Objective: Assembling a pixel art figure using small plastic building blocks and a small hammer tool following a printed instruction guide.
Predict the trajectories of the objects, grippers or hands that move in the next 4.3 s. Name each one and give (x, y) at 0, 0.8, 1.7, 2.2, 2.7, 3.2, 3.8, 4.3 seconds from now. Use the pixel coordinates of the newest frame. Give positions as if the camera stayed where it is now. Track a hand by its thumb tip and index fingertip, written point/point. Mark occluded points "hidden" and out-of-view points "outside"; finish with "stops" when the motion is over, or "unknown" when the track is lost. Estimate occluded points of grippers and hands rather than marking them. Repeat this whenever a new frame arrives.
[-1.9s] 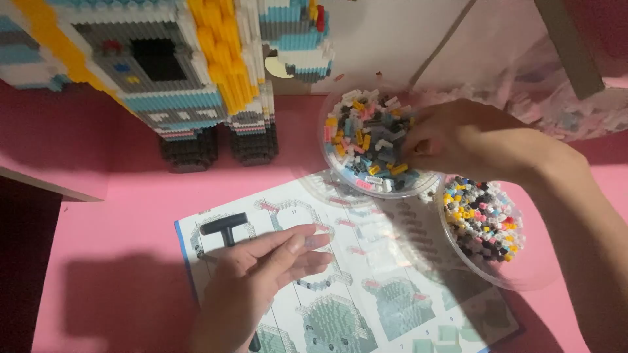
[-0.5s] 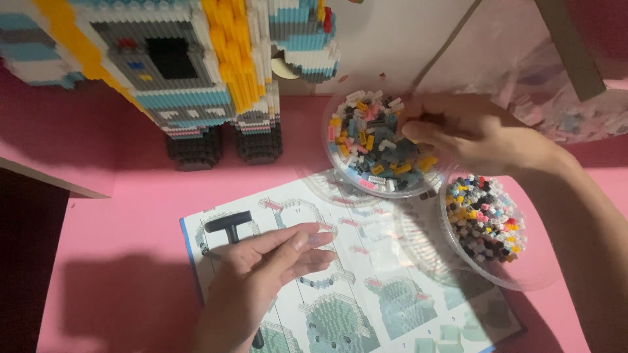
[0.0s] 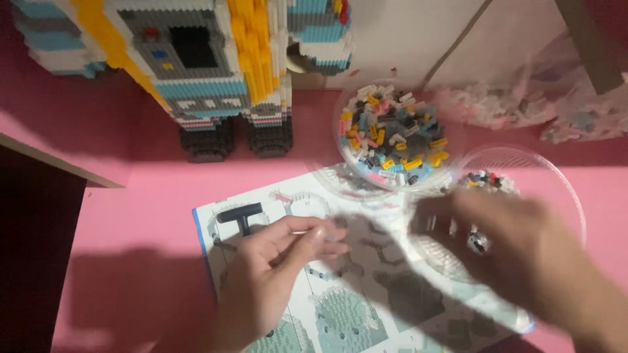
long light blue block strip: (334, 243) (337, 271) hidden hidden hidden hidden hidden hidden
tiny light blue block: hidden (363, 281) (349, 282) (346, 278) (347, 280) (346, 280) (347, 281) hidden
left hand: (320, 234)/(336, 230) (327, 270)/(325, 272) (328, 280)/(340, 276) (324, 275)/(338, 276) (324, 276)/(337, 276) (323, 279)/(339, 275) (334, 279)/(339, 276) (329, 272)/(336, 281)
right hand: (424, 232)/(418, 222) (366, 311)/(362, 276) (359, 288)/(353, 276) (354, 285)/(348, 274) (358, 284)/(350, 272) (354, 289)/(350, 275) (357, 290)/(354, 275) (356, 291)/(346, 275)

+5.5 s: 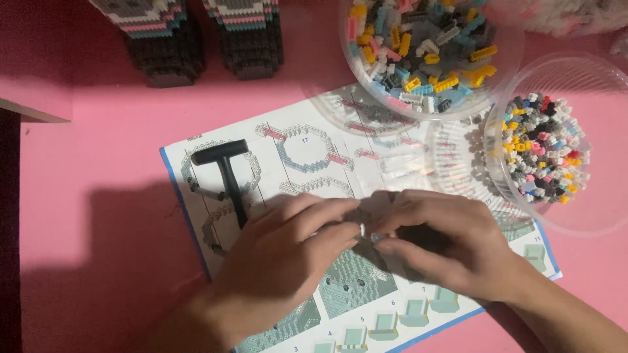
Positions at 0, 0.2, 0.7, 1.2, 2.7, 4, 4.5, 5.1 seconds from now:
long light blue block strip: hidden (351, 232) (355, 232) (359, 241) (359, 249) stops
tiny light blue block: (377, 237) (378, 242) (376, 233) (370, 238) (366, 246) (367, 246) (366, 246) (361, 246)
left hand: (344, 242)/(357, 228) (356, 243)/(357, 230) (343, 245)/(360, 227) (346, 252)/(364, 240) (346, 260)/(363, 253) stops
right hand: (384, 249)/(381, 237) (388, 253)/(388, 239) (389, 239)/(384, 227) (383, 243)/(377, 234) (377, 249)/(373, 243) (379, 248)/(377, 244) (378, 249)/(374, 244) (375, 250)/(368, 243)

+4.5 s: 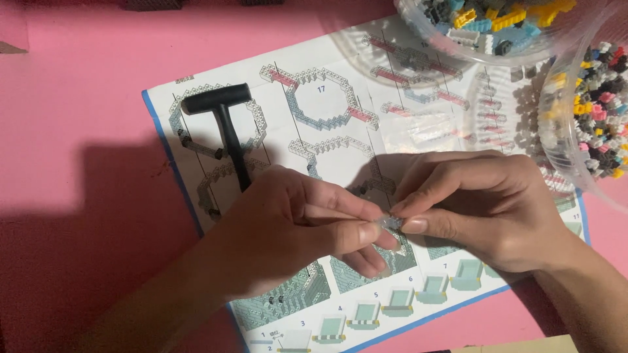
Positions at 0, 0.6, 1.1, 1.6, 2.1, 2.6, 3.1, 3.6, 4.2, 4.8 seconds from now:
long light blue block strip: (384, 223) (380, 223) (373, 216) (380, 216) (388, 221) (378, 229) (392, 236) (411, 272) (405, 268) (407, 269)
tiny light blue block: (394, 223) (389, 223) (386, 216) (393, 218) (398, 219) (395, 225) (408, 237) (421, 271) stops
left hand: (370, 236)/(385, 227) (369, 237)/(382, 225) (383, 230)/(379, 220) (381, 221)/(385, 216) (381, 227)/(387, 209) (368, 246)/(384, 216) (378, 255)/(388, 239) (395, 278)/(402, 272) stops
right hand: (409, 227)/(404, 221) (405, 228)/(398, 220) (404, 224)/(396, 220) (398, 227)/(393, 219) (405, 237)/(398, 243) (403, 236)/(400, 233) (417, 242)/(418, 242) (436, 285)/(429, 275) (422, 275)/(419, 263) (431, 284)/(429, 271)

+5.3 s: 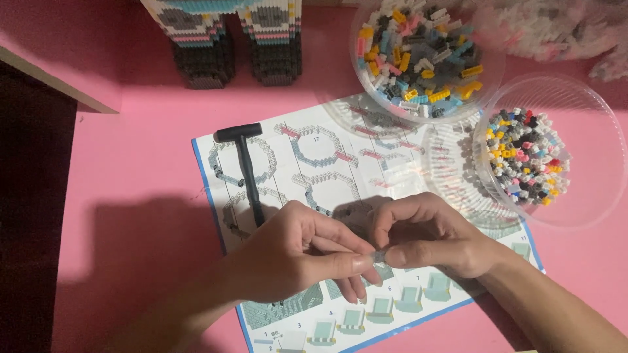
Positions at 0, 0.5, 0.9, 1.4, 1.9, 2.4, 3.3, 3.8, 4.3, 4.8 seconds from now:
long light blue block strip: (375, 257) (375, 257) (376, 257) (371, 253) (377, 254) (375, 258) (359, 247) (365, 247) (371, 248) (364, 252)
tiny light blue block: (382, 256) (382, 256) (382, 256) (377, 251) (385, 253) (381, 257) (369, 247) (379, 247) (381, 246) (379, 251)
left hand: (365, 263)/(377, 269) (366, 263)/(377, 267) (367, 262)/(378, 269) (369, 266)/(373, 259) (364, 259)/(374, 260) (366, 263)/(376, 271) (360, 258)/(362, 252) (370, 255)/(375, 237) (361, 253)/(375, 241) (365, 256)/(372, 244)
right hand: (387, 259)/(390, 256) (388, 259)/(390, 257) (386, 258)/(388, 255) (381, 251)/(387, 249) (394, 255)/(393, 253) (388, 259)/(390, 255) (372, 248)/(380, 253) (384, 254)/(386, 241) (379, 251)/(386, 237) (384, 257)/(382, 243)

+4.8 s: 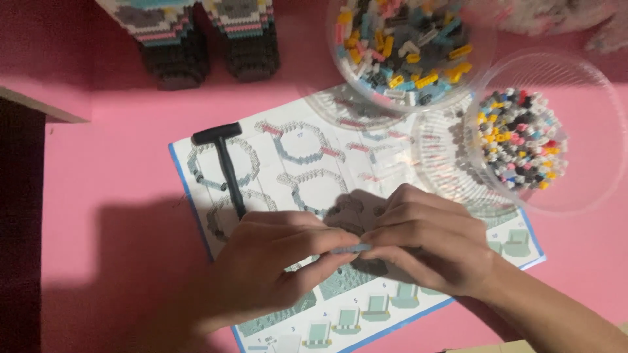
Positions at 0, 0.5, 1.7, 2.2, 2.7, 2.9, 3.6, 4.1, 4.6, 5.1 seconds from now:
clear bowl of long blocks: (410, 44) (410, 44) (410, 44) (410, 44) (410, 44) (410, 44) (410, 44) (410, 44) (428, 41) (569, 17)
clear bowl of tiny blocks: (547, 133) (547, 133) (547, 133) (547, 133) (547, 133) (547, 133) (536, 129) (604, 156) (610, 218) (610, 218)
printed instruction sheet: (355, 214) (355, 214) (355, 214) (355, 214) (355, 214) (355, 214) (341, 218) (340, 219) (344, 223) (342, 212)
long light blue block strip: (349, 249) (342, 244) (343, 224) (344, 291) (352, 298) stops
tiny light blue block: (365, 247) (361, 244) (350, 224) (351, 291) (360, 299) (361, 299) stops
left hand: (349, 254)/(354, 242) (349, 257)/(348, 239) (343, 232)/(332, 211) (348, 289)/(338, 270) (353, 318)/(339, 289) (354, 317)/(352, 298) (420, 191)/(409, 120) (409, 194)/(406, 119) (419, 190)/(407, 115) (408, 140)/(381, 85)
right hand: (368, 255)/(366, 240) (404, 251)/(419, 242) (523, 102)/(532, 107) (420, 309)/(415, 280) (381, 303)/(373, 277) (429, 282)/(439, 241) (494, 210)/(532, 176) (490, 183)/(550, 139) (481, 96)/(469, 119) (577, 109)/(582, 141)

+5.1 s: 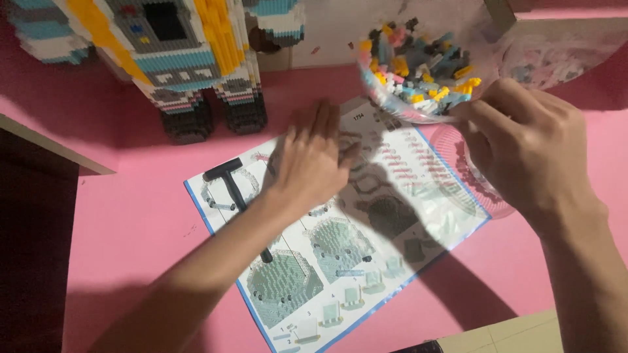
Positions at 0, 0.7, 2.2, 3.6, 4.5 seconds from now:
clear bowl of long blocks: (427, 61) (410, 103) (369, 123) stops
long light blue block strip: (349, 273) (349, 273) (340, 296) (337, 275) (339, 280)
tiny light blue block: (361, 273) (361, 273) hidden (343, 274) (345, 279)
tiny black block: (367, 259) (367, 259) (367, 259) hidden (349, 279)
left hand: (367, 148)/(342, 117) (364, 161)/(330, 128) (334, 293)/(336, 276) (328, 275)/(327, 264) (332, 277)/(330, 265)
right hand: (454, 107)/(464, 124) (444, 140)/(438, 157) (345, 296)/(350, 277) (357, 275)/(364, 273) (351, 282)/(349, 273)

